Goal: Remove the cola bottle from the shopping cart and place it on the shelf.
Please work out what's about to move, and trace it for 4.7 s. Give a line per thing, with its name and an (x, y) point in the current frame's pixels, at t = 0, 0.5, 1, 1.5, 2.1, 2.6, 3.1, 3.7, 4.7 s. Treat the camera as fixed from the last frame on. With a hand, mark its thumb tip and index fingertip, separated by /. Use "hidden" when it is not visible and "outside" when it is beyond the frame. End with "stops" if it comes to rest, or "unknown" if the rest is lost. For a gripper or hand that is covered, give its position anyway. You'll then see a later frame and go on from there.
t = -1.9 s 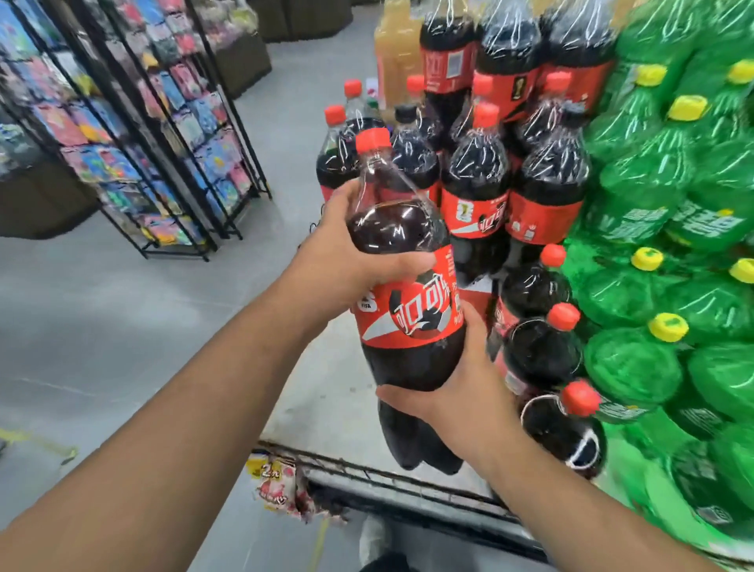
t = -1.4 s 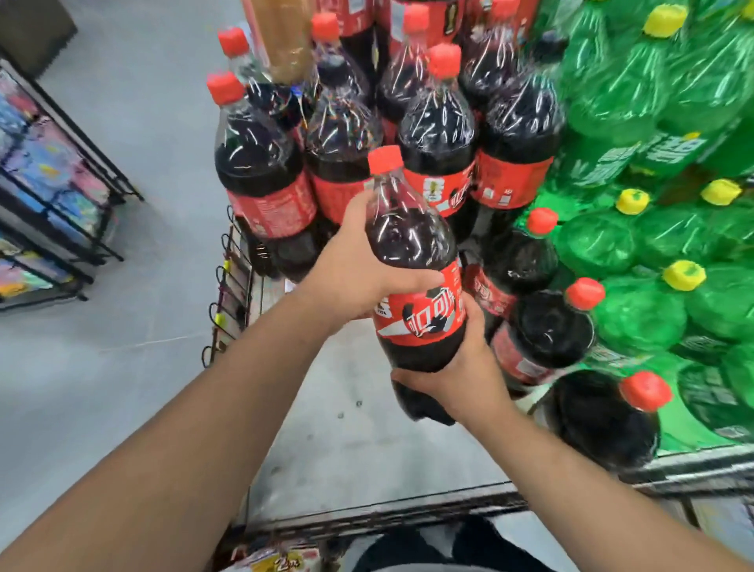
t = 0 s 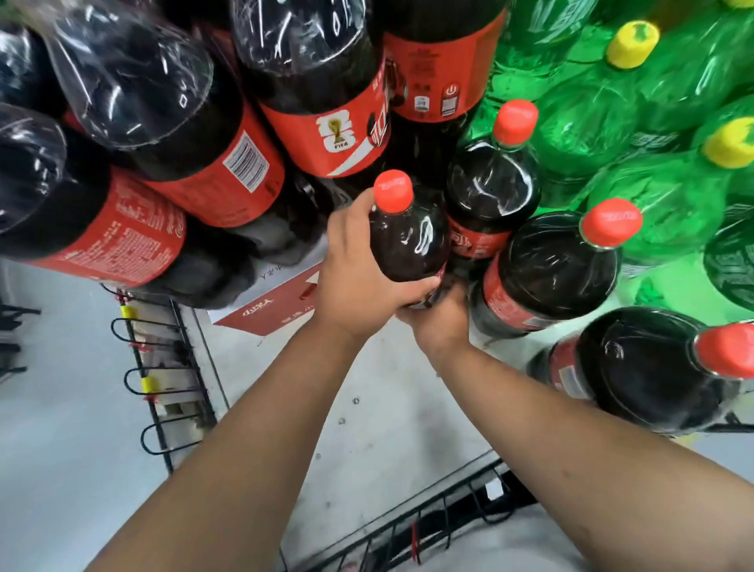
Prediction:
left hand: (429, 284)/(373, 197) (435, 285)/(375, 192) (408, 294)/(375, 202) (409, 315)/(383, 188) unknown
right hand: (393, 305)/(433, 275) (399, 306)/(427, 275) (405, 331)/(437, 270) (487, 348)/(509, 183) unknown

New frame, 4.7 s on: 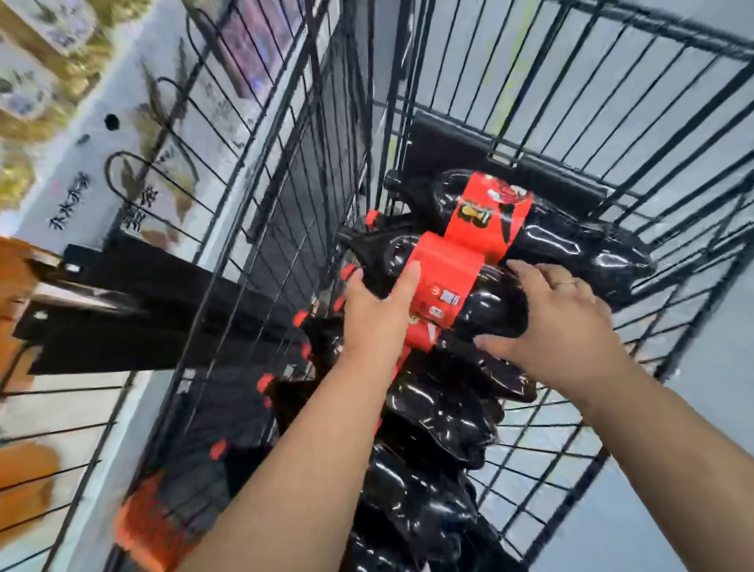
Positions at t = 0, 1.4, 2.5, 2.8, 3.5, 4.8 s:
black-capped cola bottle: (454, 289) (415, 335) hidden hidden hidden hidden
left hand: (425, 253)/(375, 265) (397, 298)/(350, 259) unknown
right hand: (472, 339)/(511, 258) (391, 445)/(451, 330) unknown

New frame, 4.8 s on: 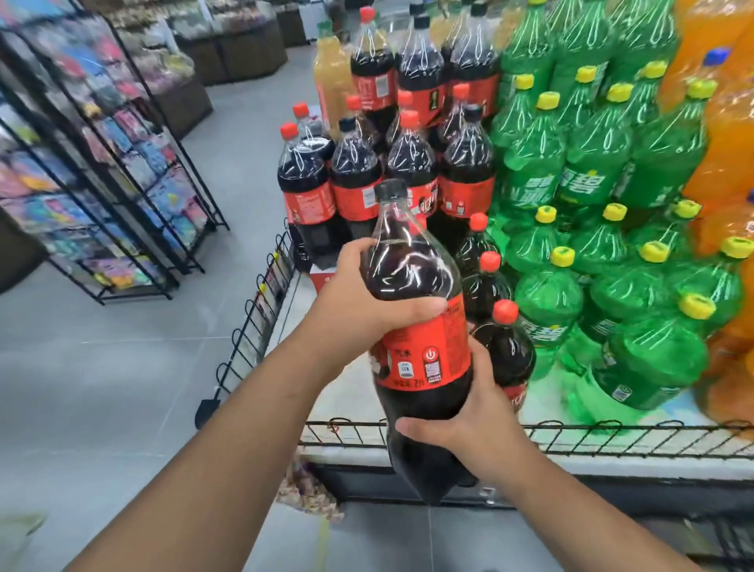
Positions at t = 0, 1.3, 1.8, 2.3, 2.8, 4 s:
black-capped cola bottle: (422, 342) (421, 296) (422, 305) (430, 311) (427, 312) (403, 321)
left hand: (445, 317)/(390, 248) (429, 315)/(424, 254) (432, 336)/(426, 275) (434, 331)/(425, 274) (431, 333)/(419, 275) (409, 355)/(428, 295)
right hand: (401, 433)/(440, 343) (403, 360)/(439, 319) unknown

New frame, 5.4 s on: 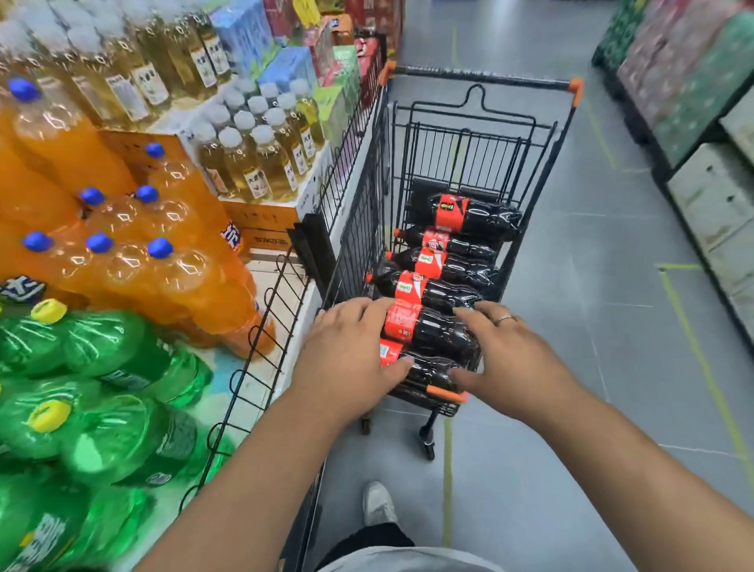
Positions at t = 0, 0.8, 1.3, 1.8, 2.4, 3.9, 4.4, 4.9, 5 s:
black-capped cola bottle: (465, 215) (465, 215) (465, 215) (458, 217) (460, 215) (424, 155) (368, 180) (142, 465) outside
left hand: (412, 352)/(392, 290) (462, 202)/(442, 181) (453, 209)/(432, 207) (434, 192)/(422, 222) (432, 192)/(420, 209) (414, 124)/(397, 139) (321, 139)/(282, 148) outside outside
right hand: (447, 369)/(454, 302) (484, 220)/(488, 187) (467, 224)/(468, 199) (462, 232)/(464, 195) (460, 234)/(465, 195) (430, 175)/(432, 131) (392, 203)/(355, 133) outside/(112, 353) outside

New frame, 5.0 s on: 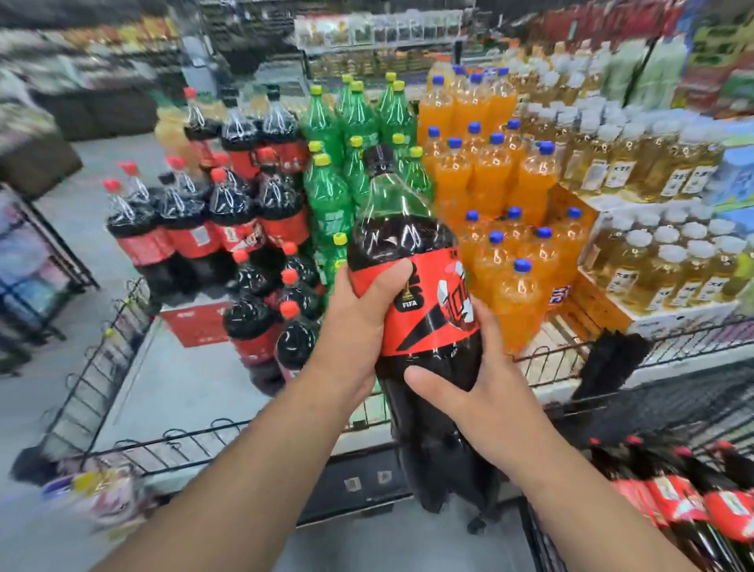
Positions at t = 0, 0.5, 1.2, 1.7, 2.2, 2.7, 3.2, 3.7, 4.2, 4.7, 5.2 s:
black-capped cola bottle: (422, 330) (213, 342) (170, 314) (189, 312) (208, 313) (231, 335) (243, 357) (253, 369) (262, 370) (254, 361) (257, 370)
left hand: (412, 275)/(398, 259) (198, 289)/(221, 274) (165, 285)/(162, 277) (190, 307)/(189, 280) (194, 327)/(212, 273) (211, 359)/(232, 305) (226, 378)/(243, 327) (237, 389)/(250, 336) (244, 394)/(257, 336) (232, 388)/(241, 325) (240, 363)/(247, 308)
right hand: (405, 376)/(462, 286) (187, 368)/(246, 303) (156, 348)/(197, 286) (169, 368)/(209, 299) (193, 369)/(233, 303) (209, 384)/(251, 339) (221, 399)/(268, 363) (239, 413)/(281, 384) (241, 412)/(289, 388) (245, 410)/(281, 379) (266, 416)/(308, 367)

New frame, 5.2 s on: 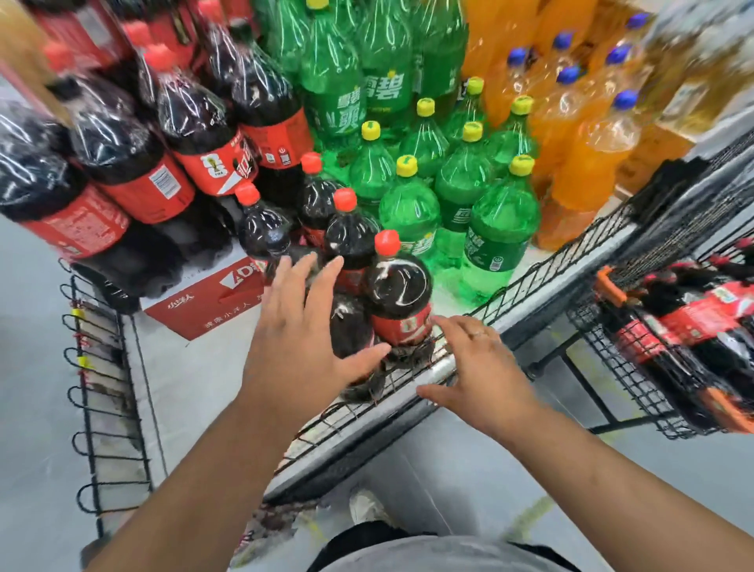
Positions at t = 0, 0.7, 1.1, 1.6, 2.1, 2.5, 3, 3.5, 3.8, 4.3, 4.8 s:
red-capped cola bottle: hidden (713, 335) (713, 335) (713, 335) (713, 335) (713, 335) (707, 327) (711, 326) (722, 320) outside outside
left hand: (387, 343)/(336, 264) (704, 383)/(684, 291) outside outside/(749, 249) (729, 301)/(687, 283) (697, 293)/(645, 283) (691, 289)/(660, 297) (697, 292)/(660, 288) (721, 285)/(675, 276) outside outside
right hand: (413, 388)/(429, 312) (736, 390)/outside outside outside outside (715, 351)/(747, 326) (704, 354)/(743, 328) (702, 352)/(741, 330) (708, 346)/(745, 325) outside outside

